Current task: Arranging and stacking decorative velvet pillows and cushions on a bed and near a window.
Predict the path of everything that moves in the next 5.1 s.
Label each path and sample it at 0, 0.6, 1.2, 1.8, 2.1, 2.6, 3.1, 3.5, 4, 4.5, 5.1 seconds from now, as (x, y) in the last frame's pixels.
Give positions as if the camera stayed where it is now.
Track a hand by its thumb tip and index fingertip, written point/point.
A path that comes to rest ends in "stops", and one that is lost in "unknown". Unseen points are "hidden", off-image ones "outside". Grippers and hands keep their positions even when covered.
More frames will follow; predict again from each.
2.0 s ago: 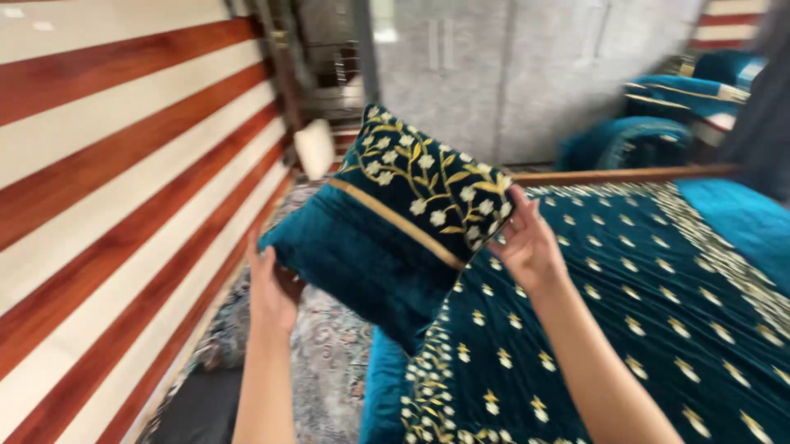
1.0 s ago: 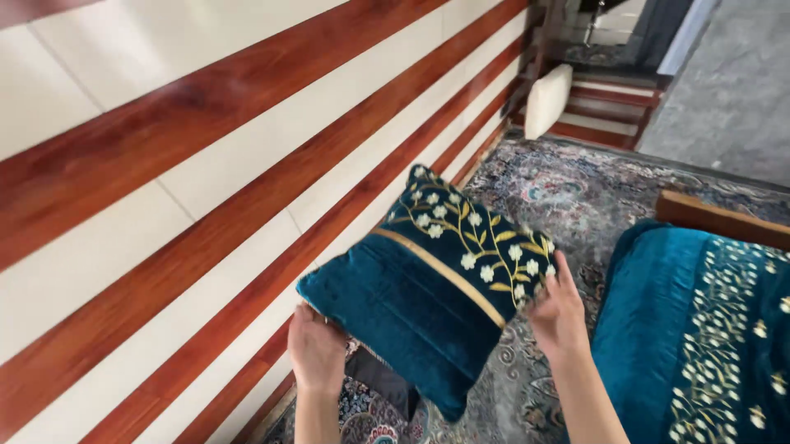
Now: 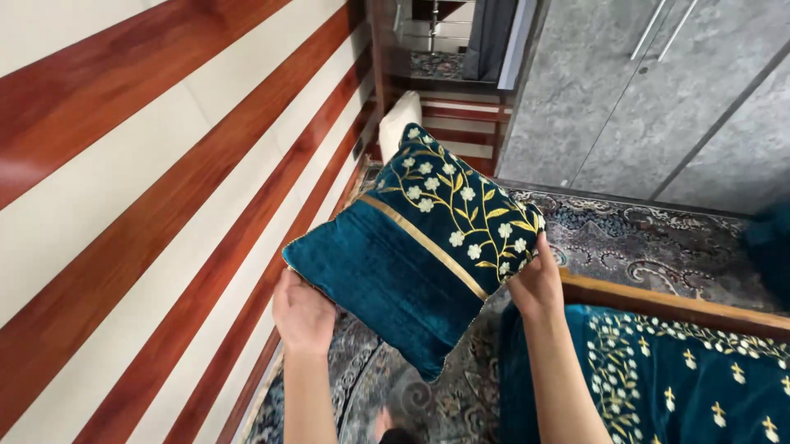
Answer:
square teal velvet cushion with floral embroidery: (417, 247) (534, 111) (694, 57) outside outside outside outside outside outside outside outside
left hand: (287, 268)/(304, 251) (464, 82)/(467, 81) (663, 26)/(659, 20) outside outside outside outside outside outside outside outside
right hand: (546, 235)/(519, 222) (606, 138)/(617, 137) (735, 78)/(764, 75) outside outside outside outside outside outside outside outside

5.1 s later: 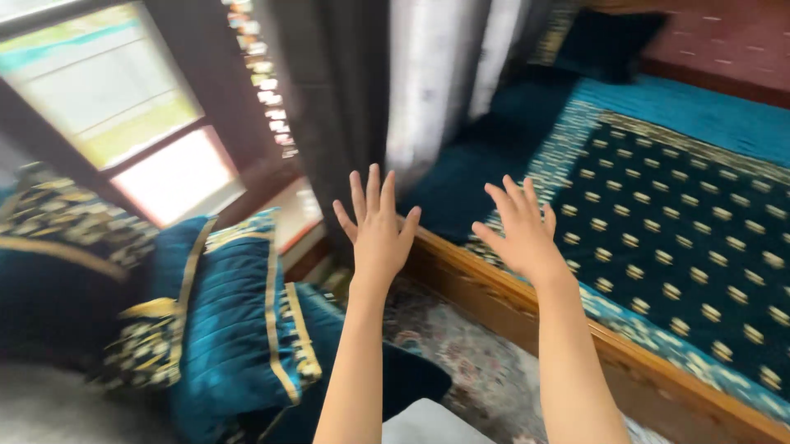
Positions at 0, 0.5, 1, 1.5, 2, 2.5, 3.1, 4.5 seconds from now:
left hand: (419, 211)/(392, 173) outside outside unknown
right hand: (477, 229)/(490, 190) outside outside unknown

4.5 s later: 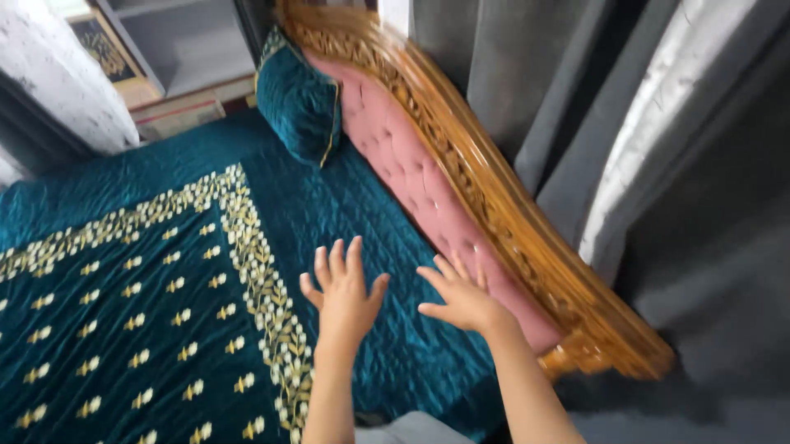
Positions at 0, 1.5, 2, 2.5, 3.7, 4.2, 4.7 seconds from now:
large pleated teal velvet pillow: (299, 101) (299, 101) (283, 95) (191, 273) hidden hidden hidden
left hand: (383, 278)/(352, 240) (322, 114)/(305, 92) (296, 183)/(280, 178) (164, 322)/(143, 338) unknown
right hand: (422, 313)/(421, 270) (329, 97)/(330, 93) (292, 95)/(289, 99) (49, 191)/(19, 190) unknown

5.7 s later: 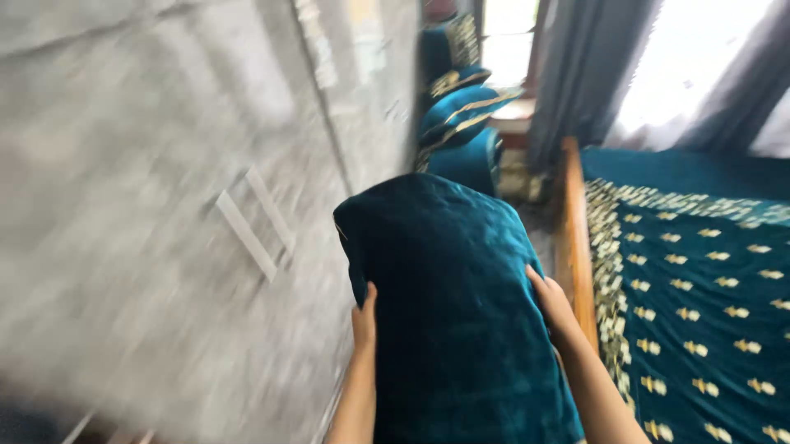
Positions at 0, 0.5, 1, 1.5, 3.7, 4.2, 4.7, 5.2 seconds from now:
square teal velvet cushion with floral embroidery: (449, 44) (449, 44) (449, 44) (449, 44) hidden hidden hidden (454, 6)
small oblong teal cushion with gold tassel: (459, 81) (459, 81) (459, 81) (459, 81) hidden hidden hidden (424, 76)
large pleated teal velvet pillow: (454, 314) (470, 104) (463, 31) outside outside outside (443, 2) (437, 1)
left hand: (373, 288)/(366, 288) (447, 136)/(447, 158) (449, 72)/(453, 75) (425, 61)/(416, 74) unknown
right hand: (528, 270)/(520, 280) (498, 108)/(513, 96) (485, 32)/(493, 37) outside outside outside (436, 14)/(439, 10) (463, 12)/(457, 11)

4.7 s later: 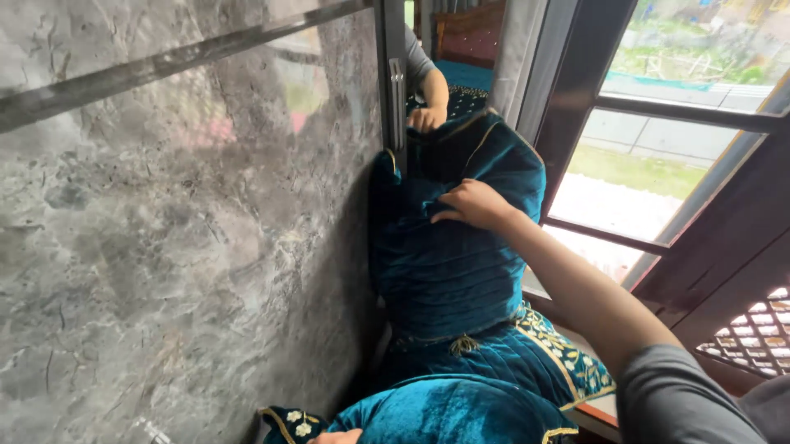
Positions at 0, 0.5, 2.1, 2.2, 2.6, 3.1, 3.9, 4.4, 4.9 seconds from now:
square teal velvet cushion with floral embroidery: hidden (485, 432) (326, 149) (357, 185) (357, 185) (357, 185) (357, 185) (357, 185) (438, 176)
small oblong teal cushion with gold tassel: hidden (364, 425) hidden hidden (519, 340) (557, 222) (459, 17) (497, 102) (646, 273)
large pleated teal velvet pillow: (454, 247) (418, 325) stops
right hand: (435, 223)/(448, 208) (519, 302)/(499, 254) (472, 234)/(485, 185) (492, 263)/(505, 216) (619, 346)/(627, 329) (679, 340)/(656, 305) (583, 52)/(639, 3) (529, 164)/(615, 78) (663, 308)/(684, 286)

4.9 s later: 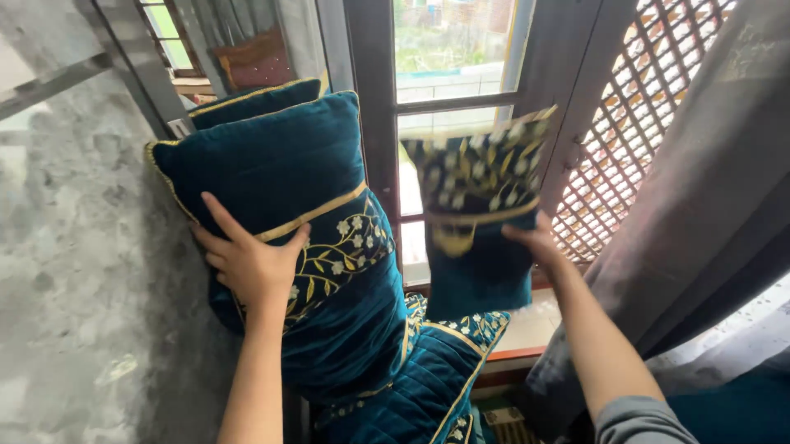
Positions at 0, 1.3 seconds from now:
square teal velvet cushion with floral embroidery: (281, 203) (383, 432)
small oblong teal cushion with gold tassel: (479, 216) (447, 298)
left hand: (309, 230)/(207, 195) (404, 441)/(351, 407)
right hand: (500, 237)/(505, 215) (478, 416)/(490, 370)

